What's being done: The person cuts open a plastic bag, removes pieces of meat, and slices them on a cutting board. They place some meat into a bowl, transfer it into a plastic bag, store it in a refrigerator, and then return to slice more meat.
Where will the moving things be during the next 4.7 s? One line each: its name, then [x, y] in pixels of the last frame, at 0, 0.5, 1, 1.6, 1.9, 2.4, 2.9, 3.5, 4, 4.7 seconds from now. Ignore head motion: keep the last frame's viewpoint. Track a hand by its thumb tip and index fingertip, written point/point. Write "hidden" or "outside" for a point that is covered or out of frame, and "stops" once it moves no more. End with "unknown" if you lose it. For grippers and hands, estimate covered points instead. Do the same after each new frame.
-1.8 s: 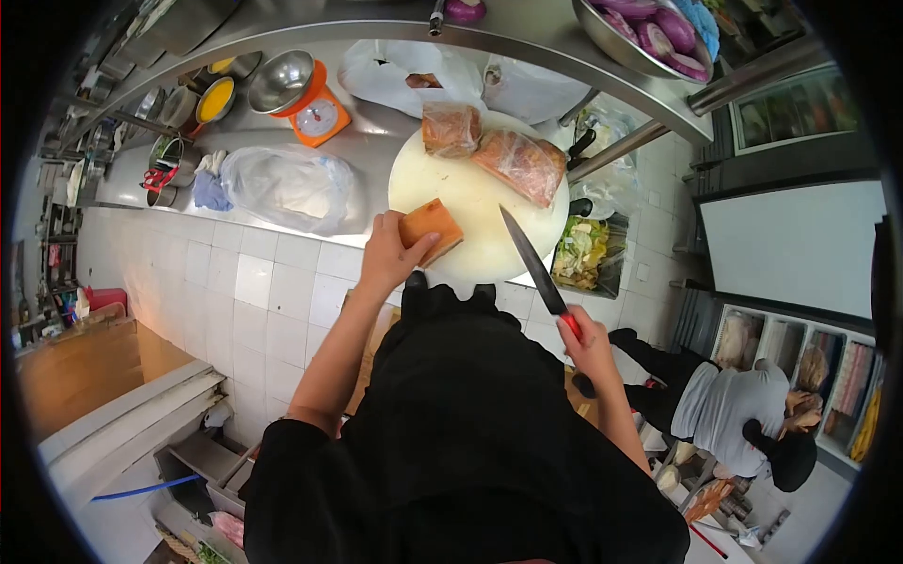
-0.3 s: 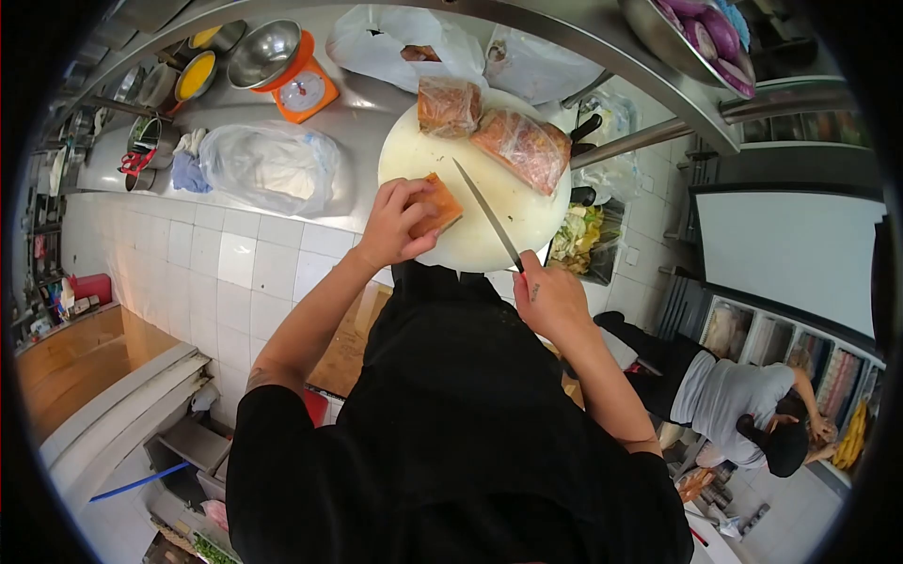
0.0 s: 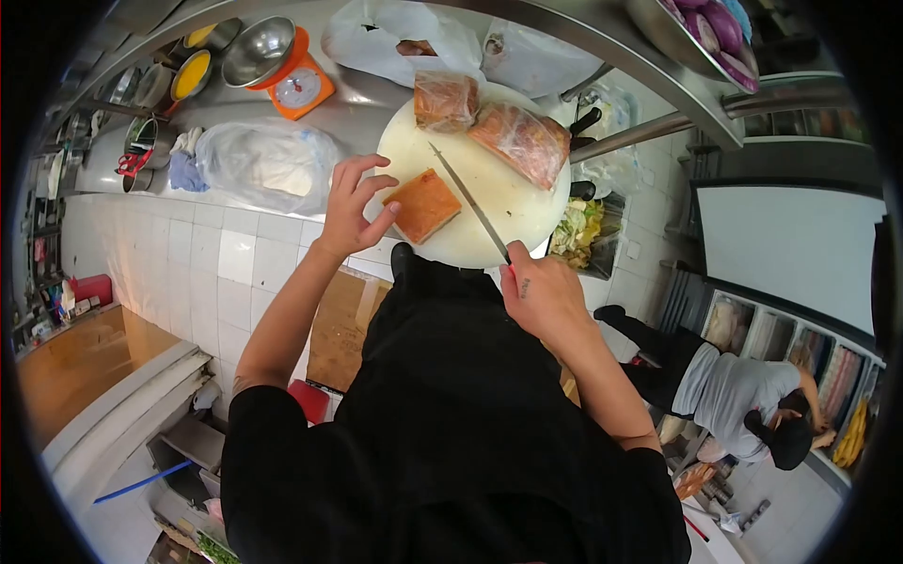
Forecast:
red-handled kitchen knife: [484, 223] [475, 231] [473, 241] [473, 242] [470, 237] [447, 206] [457, 221] [467, 230] [500, 238] [477, 239]
block of pork belly: [422, 206] [427, 206] [428, 204] [427, 202] [427, 202] [425, 204] [429, 204] [424, 207] [387, 156] [274, 49]
left hand: [392, 202]/[390, 181] [420, 230]/[424, 210] [421, 230]/[427, 211] [421, 230]/[428, 211] [421, 229]/[428, 210] [425, 230]/[428, 209] [427, 230]/[429, 211] [427, 233]/[420, 195] [398, 184]/[386, 130] [284, 55]/[266, 34]
right hand: [509, 270]/[519, 266] [500, 279]/[513, 275] [502, 292]/[509, 285] [504, 292]/[510, 288] [504, 290]/[510, 287] [476, 249]/[488, 245] [486, 264]/[494, 261] [487, 258]/[495, 257] [525, 281]/[535, 288] [500, 289]/[512, 298]

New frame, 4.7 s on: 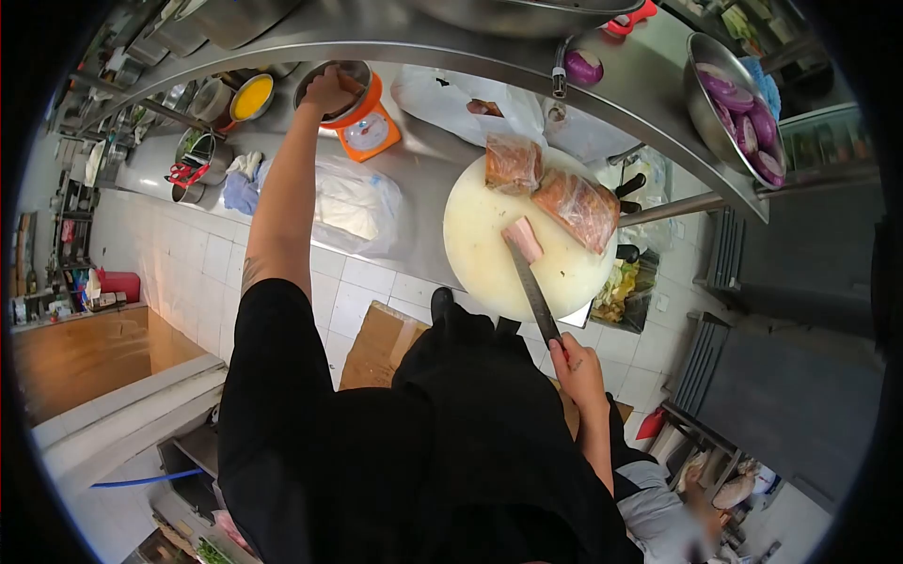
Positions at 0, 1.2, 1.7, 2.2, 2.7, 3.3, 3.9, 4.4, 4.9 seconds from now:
red-handled kitchen knife: [535, 296] [530, 282] [538, 282] [539, 305] [534, 292] [512, 272] [510, 283] [506, 284] [495, 274]
block of pork belly: [343, 87] [481, 241] [490, 247] [486, 245] [486, 246] [493, 259] [324, 80] [344, 84] [334, 83]
left hand: [353, 95]/[334, 70] [476, 234]/[476, 218] [487, 239]/[472, 221] [487, 238]/[470, 224] [491, 237]/[473, 225] [494, 257]/[479, 234] [335, 78]/[321, 71] [361, 88]/[337, 62] [350, 83]/[333, 65]
right hand: [553, 342]/[562, 351] [541, 321]/[550, 313] [551, 329]/[558, 325] [554, 350]/[559, 345] [548, 334]/[548, 334] [524, 314]/[530, 310] [525, 329]/[534, 332] [521, 332]/[528, 333] [512, 317]/[521, 318]

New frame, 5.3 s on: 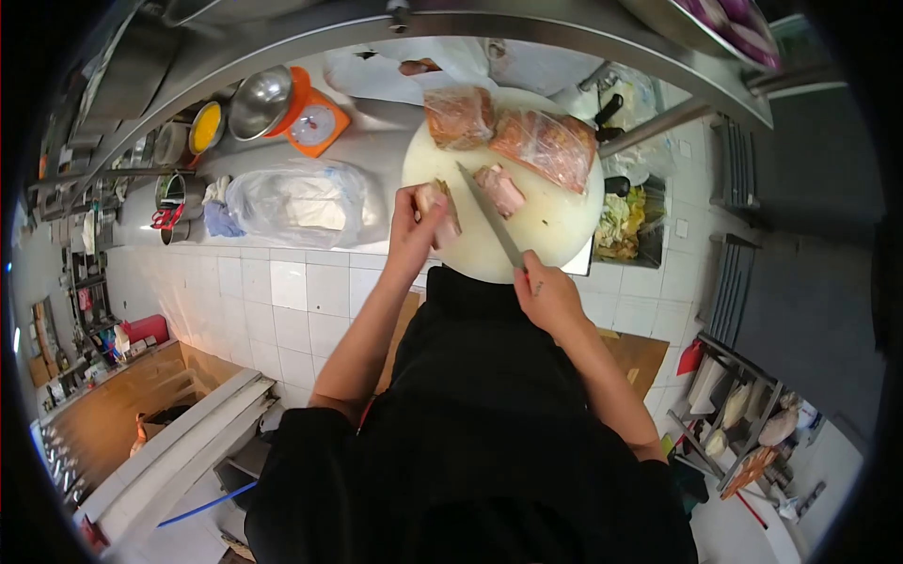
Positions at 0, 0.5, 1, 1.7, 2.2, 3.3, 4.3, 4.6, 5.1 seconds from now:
red-handled kitchen knife: [498, 227] [496, 256] [473, 227] [488, 250] [468, 238] [467, 241] [472, 240] [472, 240] [564, 266]
block of pork belly: [439, 211] [444, 218] [443, 216] [447, 218] [307, 156] [277, 100] [274, 198] [279, 183] [271, 185]
left hand: [438, 198]/[431, 190] [446, 205]/[429, 198] [442, 205]/[428, 198] [443, 205]/[431, 199] [293, 151]/[294, 142] [284, 79]/[260, 63] [272, 216]/[265, 180] [271, 196]/[276, 167] [411, 223]/[408, 198]
right hand: [521, 272]/[529, 270] [528, 311]/[536, 304] [497, 270]/[501, 267] [510, 288]/[511, 284] [501, 275]/[507, 272] [494, 282]/[504, 279] [494, 281]/[502, 273] [492, 284]/[501, 276] [576, 298]/[578, 320]

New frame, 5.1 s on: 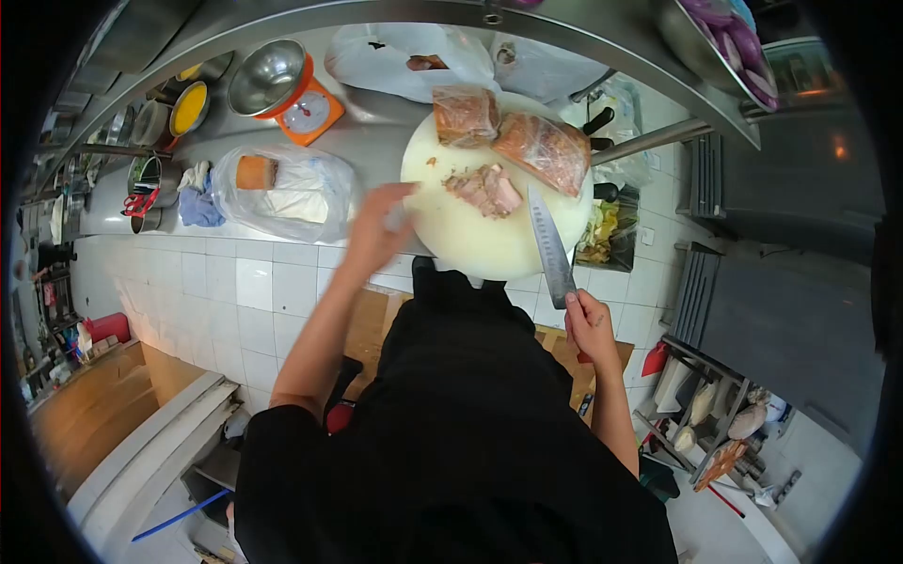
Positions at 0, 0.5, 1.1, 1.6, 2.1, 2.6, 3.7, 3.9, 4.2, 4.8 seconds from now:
red-handled kitchen knife: [556, 265] [564, 267] [574, 269] [571, 262] [553, 264] [553, 265] [578, 279] [575, 270] [568, 261] [557, 271]
thick strip of pork belly: [499, 189] [499, 189] [514, 193] [394, 165] outside [220, 5] stops
pile of thin meat trimmings: [470, 189] [470, 189] [470, 189] [470, 189] [470, 189] [466, 206] [355, 172] [223, 100] outside hidden
left hand: [411, 217]/[411, 190] [505, 224]/[492, 171] [519, 215]/[518, 170] [388, 187]/[367, 143] [223, 24]/outside [486, 232]/[462, 171] [347, 141]/[356, 143] [215, 35]/[254, 45] unknown
right hand: [568, 295]/[569, 316] [579, 289]/[578, 308] [591, 293]/[591, 311] [583, 290]/[585, 309] [569, 294]/[570, 312] [572, 296]/[573, 314] [588, 305]/[587, 322] [588, 304]/[585, 320] [584, 298]/[584, 314] [578, 309]/[581, 319]

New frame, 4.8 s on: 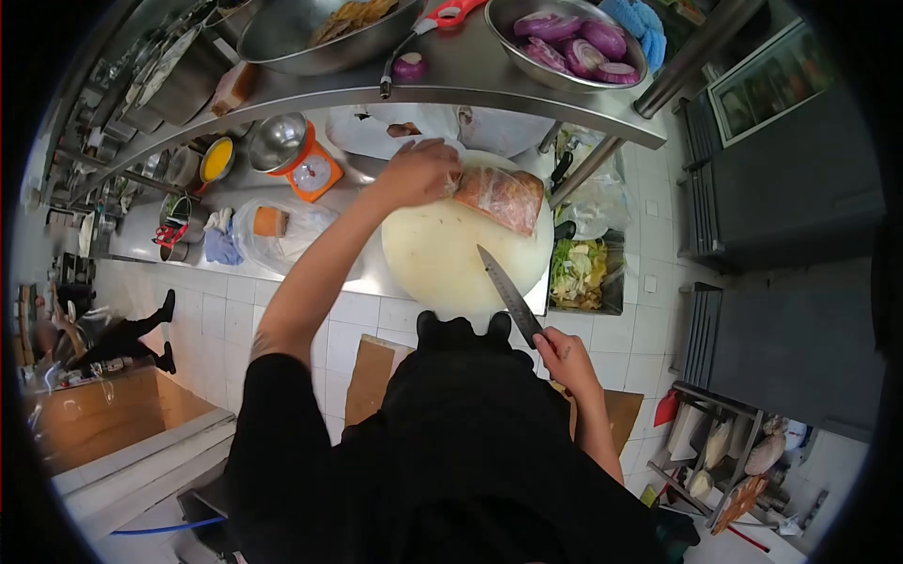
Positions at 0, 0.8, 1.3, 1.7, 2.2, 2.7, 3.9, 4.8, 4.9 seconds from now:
red-handled kitchen knife: [516, 305] [525, 296] [531, 308] [557, 328] [570, 321] [506, 279] [480, 284] [464, 268] [456, 255]
block of pork belly: [443, 175] [431, 245] [432, 242] [432, 242] [432, 242] [442, 264] [443, 259] [435, 258] [435, 259]
clear plastic wrap: [446, 175] [416, 231] [381, 191] [619, 220] hidden hidden hidden hidden hidden
left hand: [438, 176]/[456, 165] [419, 238]/[415, 220] [372, 177]/[377, 174] [612, 201]/[602, 193] [486, 256]/[473, 228] [434, 308]/[437, 244] [444, 283]/[443, 268] stops
right hand: [538, 339]/[545, 350] [543, 328]/[550, 337] [547, 339]/[553, 350] [569, 357]/[572, 369] [584, 356]/[586, 366] [523, 312]/[531, 309] [501, 323]/[512, 323] [486, 303]/[492, 304] [477, 290]/[482, 289]

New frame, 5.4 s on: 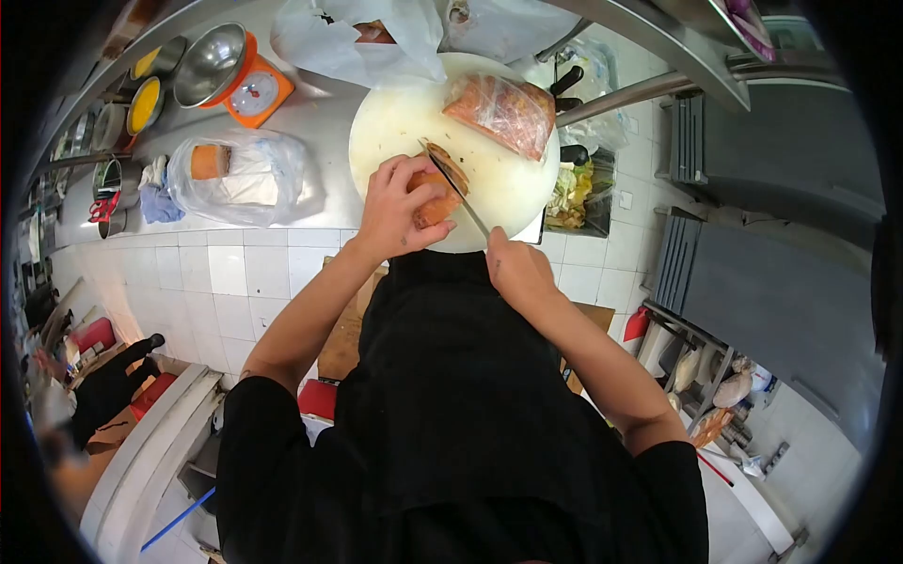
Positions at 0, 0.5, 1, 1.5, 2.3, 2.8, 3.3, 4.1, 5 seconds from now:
red-handled kitchen knife: [473, 213] [552, 223] [574, 232] [509, 212] [492, 211] [477, 200] [485, 213] [458, 178] [441, 170]
block of pork belly: [430, 196] [390, 174] [390, 174] [390, 174] [393, 165] [436, 172] [425, 188] [412, 168] [412, 168]
thin slice of pork: [449, 166] [478, 157] [518, 170] hidden hidden hidden hidden hidden hidden
left hand: [438, 218]/[438, 195] [454, 179]/[467, 149] [522, 196]/[556, 142] unknown
right hand: [496, 250]/[501, 251] [563, 267]/[570, 278] [578, 271]/[577, 288] [533, 253]/[545, 262] [507, 248]/[519, 249] [492, 244]/[501, 243] [504, 253]/[514, 253] [500, 219]/[499, 215] [486, 215]/[483, 211]

